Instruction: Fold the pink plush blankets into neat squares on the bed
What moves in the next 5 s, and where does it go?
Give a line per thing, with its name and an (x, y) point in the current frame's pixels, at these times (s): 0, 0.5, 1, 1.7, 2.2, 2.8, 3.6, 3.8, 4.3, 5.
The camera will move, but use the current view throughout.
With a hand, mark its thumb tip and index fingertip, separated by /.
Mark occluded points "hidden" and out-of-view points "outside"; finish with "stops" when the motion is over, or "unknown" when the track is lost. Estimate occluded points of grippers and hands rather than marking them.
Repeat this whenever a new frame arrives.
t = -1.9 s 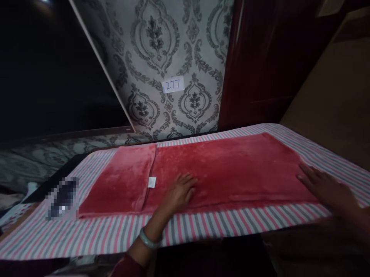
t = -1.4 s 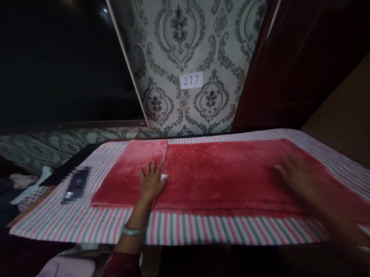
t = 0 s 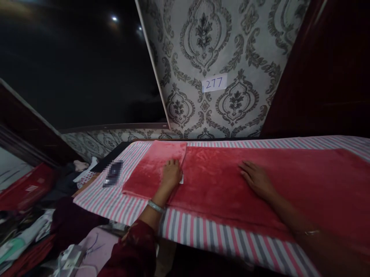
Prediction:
pink plush blanket: (231, 183) (232, 182) (228, 181) (224, 180) stops
right hand: (241, 171)/(237, 165) (240, 170)/(236, 166) (241, 170)/(236, 166) (215, 162)/(213, 155) (177, 163)/(179, 154) (176, 163)/(179, 154) (176, 156)/(179, 148) (184, 155)/(187, 148) (157, 178)/(160, 164) (160, 184)/(164, 169)

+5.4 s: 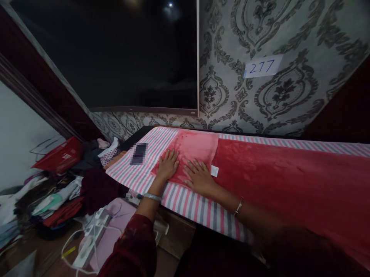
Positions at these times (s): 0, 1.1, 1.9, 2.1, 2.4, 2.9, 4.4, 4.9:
left hand: (177, 162)/(178, 153) (216, 155)/(215, 146) (211, 152)/(213, 146) (211, 153)/(213, 147) (211, 152)/(214, 147) (206, 157)/(206, 158) (201, 164)/(206, 161) (204, 162)/(207, 159)
right hand: (184, 181)/(184, 168) (230, 167)/(229, 156) (225, 160)/(222, 162) (227, 160)/(226, 163) (227, 162)/(226, 165) (224, 163)/(224, 168) (218, 166)/(218, 170) (204, 174)/(202, 178)

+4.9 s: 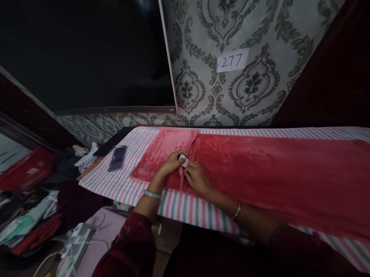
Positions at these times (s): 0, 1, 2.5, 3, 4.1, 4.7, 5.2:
left hand: (185, 160)/(187, 157) (186, 162)/(185, 162) (189, 159)/(188, 162) (194, 136)/(195, 132) unknown
right hand: (186, 172)/(184, 176) (200, 172)/(199, 170) (191, 180)/(184, 180) (201, 167)/(195, 162) (352, 137)/(349, 132) outside (278, 184)/(271, 167)

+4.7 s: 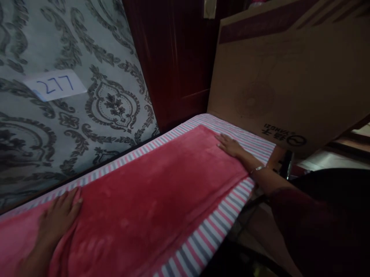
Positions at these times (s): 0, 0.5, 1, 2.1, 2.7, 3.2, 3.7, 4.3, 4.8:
pink plush blanket: (145, 199) (145, 199) (145, 199) (145, 199) (145, 199) (145, 199) (146, 199) (146, 204) (125, 230)
right hand: (216, 144)/(213, 137) (178, 205)/(169, 189) (203, 210)/(193, 195) unknown

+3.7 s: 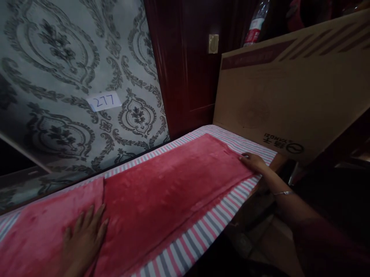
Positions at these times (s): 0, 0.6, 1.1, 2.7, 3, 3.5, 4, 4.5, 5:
pink plush blanket: (156, 196) (157, 198) (136, 223) (119, 228) (118, 228) (115, 223) (113, 226) (117, 222) (122, 220)
right hand: (239, 158)/(241, 155) (229, 150)/(225, 143) unknown

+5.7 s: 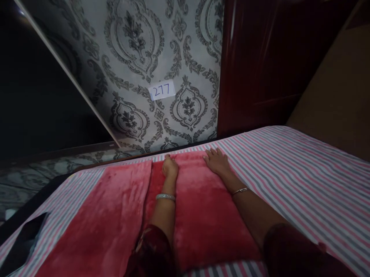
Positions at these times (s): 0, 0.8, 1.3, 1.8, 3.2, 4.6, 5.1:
pink plush blanket: (163, 206) (159, 217) stops
left hand: (174, 159)/(170, 155) (193, 170)/(185, 161) (190, 171)/(186, 161) (191, 170)/(186, 160) (115, 221)/(117, 205) (85, 216)/(83, 217) (171, 170)/(169, 177)
right hand: (205, 155)/(206, 151) (206, 155)/(207, 151) (192, 171)/(189, 162) (221, 164)/(220, 156) (254, 214)/(250, 196) stops

